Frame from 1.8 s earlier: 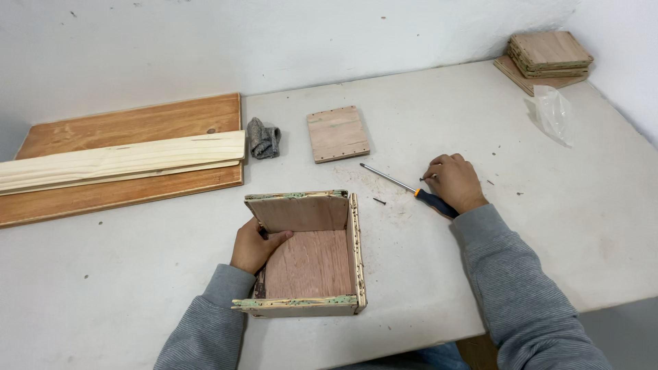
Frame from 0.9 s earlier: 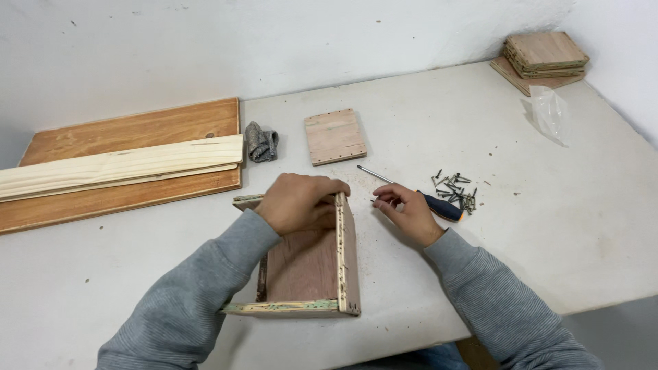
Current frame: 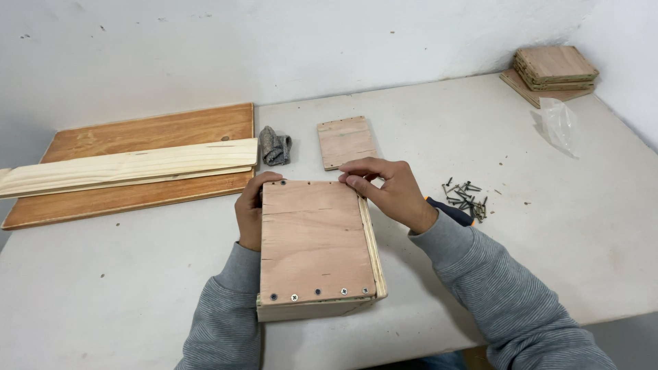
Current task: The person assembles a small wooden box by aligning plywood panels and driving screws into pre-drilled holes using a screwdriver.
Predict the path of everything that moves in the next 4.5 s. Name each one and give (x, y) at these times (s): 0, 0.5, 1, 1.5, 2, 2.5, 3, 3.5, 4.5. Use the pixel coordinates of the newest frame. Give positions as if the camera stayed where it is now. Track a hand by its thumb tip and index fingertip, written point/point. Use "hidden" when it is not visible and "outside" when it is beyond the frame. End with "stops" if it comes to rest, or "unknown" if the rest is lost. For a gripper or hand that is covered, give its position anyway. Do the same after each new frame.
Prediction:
partly assembled plywood box: (319, 249) (332, 239) (327, 240) (329, 237) (347, 213) (346, 206) stops
black and orange screwdriver: (434, 205) (428, 202) (424, 201) (422, 200) (425, 182) (475, 56) (414, 42) (390, 50) (370, 45)
small dark screw: (345, 174) (337, 173) (325, 179) (339, 166) (339, 166) (339, 166) (364, 153) (359, 151) (359, 148)
left hand: (287, 197)/(278, 178) (295, 194)/(285, 177) (299, 203)/(279, 173) (319, 300)/(279, 258) (336, 262)/(306, 223) (337, 256)/(300, 213) stops
right hand: (347, 178)/(340, 167) (350, 172)/(342, 162) (339, 174)/(337, 167) (437, 217)/(443, 193) (452, 195)/(456, 176) (501, 3)/outside outside outside outside

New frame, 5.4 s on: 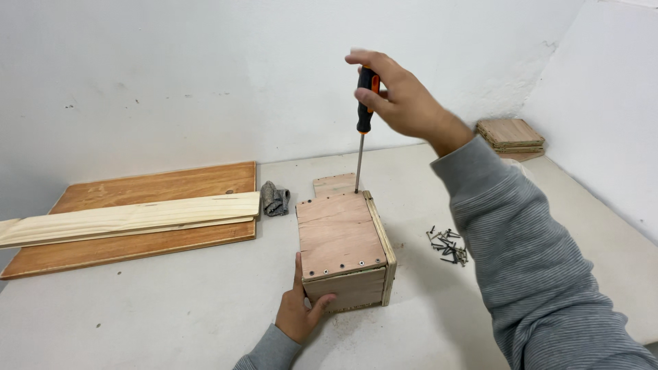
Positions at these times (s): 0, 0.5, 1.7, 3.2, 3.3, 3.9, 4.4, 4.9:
black and orange screwdriver: (363, 129) (362, 131) (373, 136) (406, 234) stops
small dark screw: hidden hidden hidden (361, 178) (345, 191) stops
right hand: (360, 93)/(348, 60) (341, 98)/(352, 75) (377, 115)/(365, 82) (365, 177)/(363, 178) (347, 185)/(347, 188) (346, 189)/(348, 192) (334, 195)/(356, 192) (333, 192)/(347, 185)

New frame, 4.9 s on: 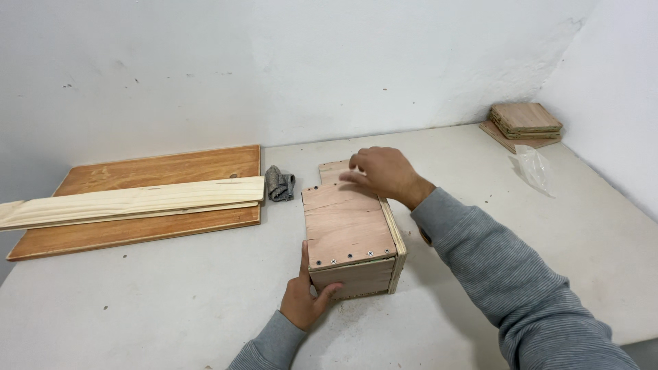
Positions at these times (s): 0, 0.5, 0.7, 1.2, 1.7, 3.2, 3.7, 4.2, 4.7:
black and orange screwdriver: (424, 233) (414, 209) (421, 190) (454, 115) (399, 100) (361, 102) (373, 100) (375, 98) (373, 108)
left hand: (339, 285)/(302, 243) (314, 286)/(305, 244) (312, 216)/(310, 207) (359, 182)/(355, 173) (355, 177)/(353, 177) (351, 177)/(351, 178) stops
right hand: (340, 178)/(354, 170) (418, 237)/(431, 225) (428, 208)/(438, 199) (438, 59)/(449, 45) (375, 46)/(389, 14) (347, 54)/(333, 14) (353, 56)/(332, 21) (349, 57)/(336, 20) (347, 67)/(336, 25)

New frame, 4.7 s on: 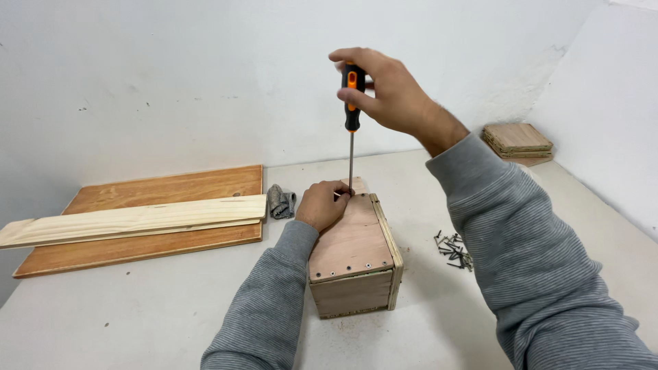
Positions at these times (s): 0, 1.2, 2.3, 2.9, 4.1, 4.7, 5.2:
black and orange screwdriver: (352, 127) (354, 127) (354, 134) (363, 130) (349, 132) (359, 129) (365, 129)
left hand: (347, 194)/(351, 195) (351, 195)/(351, 196) (351, 195)/(352, 194) (349, 196)/(350, 199) (314, 205)/(320, 204) (322, 225)/(317, 206) (324, 226)/(318, 207)
right hand: (343, 94)/(333, 59) (353, 93)/(332, 62) (352, 105)/(341, 78) (351, 89)/(364, 75) (338, 102)/(323, 73) (356, 52)/(350, 76) (375, 45)/(366, 76)

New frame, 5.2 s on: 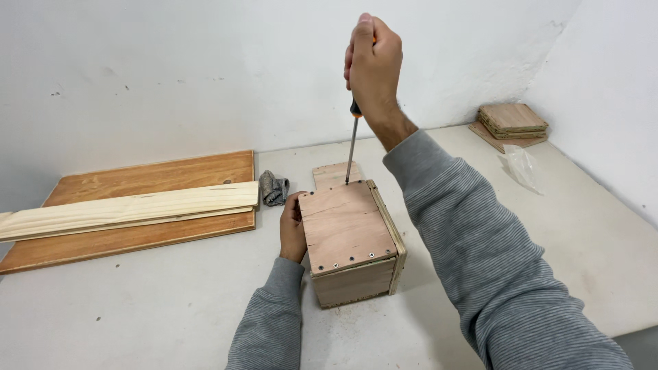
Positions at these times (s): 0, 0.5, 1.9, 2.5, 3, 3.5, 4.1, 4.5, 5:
black and orange screwdriver: (357, 112) (350, 113) (349, 112) (348, 116) (348, 111) (347, 113) (332, 120) (341, 120) (349, 112)
right hand: (367, 18)/(357, 52) (346, 17)/(342, 53) (350, 33)/(339, 49) (341, 34)/(340, 58) (349, 35)/(339, 52) (341, 35)/(339, 56) (306, 47)/(305, 77) (324, 43)/(324, 73) (347, 39)/(339, 56)

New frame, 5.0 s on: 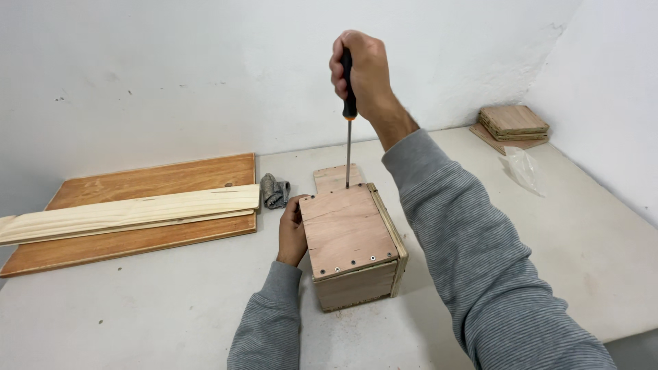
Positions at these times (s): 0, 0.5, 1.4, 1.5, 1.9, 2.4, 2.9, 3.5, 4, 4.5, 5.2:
right hand: (347, 43)/(339, 60) (347, 43)/(337, 59) (346, 44)/(343, 58) (352, 43)/(341, 58) (334, 45)/(326, 61) (341, 45)/(344, 67) (358, 43)/(345, 59) (340, 46)/(339, 65) (340, 43)/(332, 62) (332, 48)/(332, 71) (342, 45)/(343, 62)

